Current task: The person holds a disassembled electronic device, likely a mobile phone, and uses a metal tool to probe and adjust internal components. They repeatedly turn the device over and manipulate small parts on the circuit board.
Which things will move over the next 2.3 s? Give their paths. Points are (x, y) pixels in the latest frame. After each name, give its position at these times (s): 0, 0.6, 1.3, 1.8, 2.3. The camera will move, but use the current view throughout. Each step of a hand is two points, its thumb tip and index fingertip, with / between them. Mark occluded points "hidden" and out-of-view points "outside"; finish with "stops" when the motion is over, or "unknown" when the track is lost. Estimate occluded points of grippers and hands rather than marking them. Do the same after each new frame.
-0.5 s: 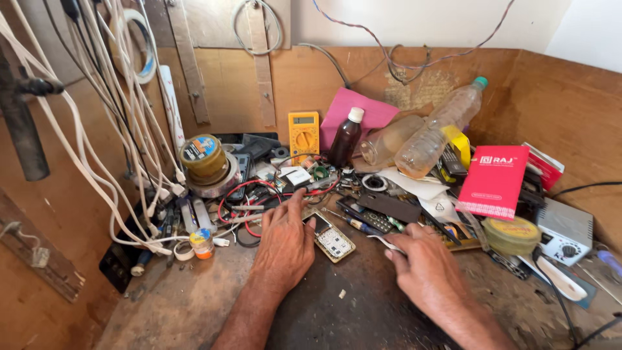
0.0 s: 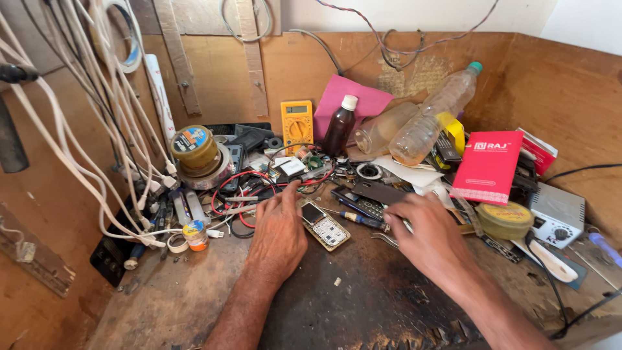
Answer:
left hand: (296, 215)/(295, 181) (287, 207)/(288, 186) (293, 216)/(287, 186) (297, 220)/(289, 185) (313, 224)/(292, 187)
right hand: (388, 220)/(389, 215) (367, 217)/(387, 212) (322, 245)/(337, 222) stops

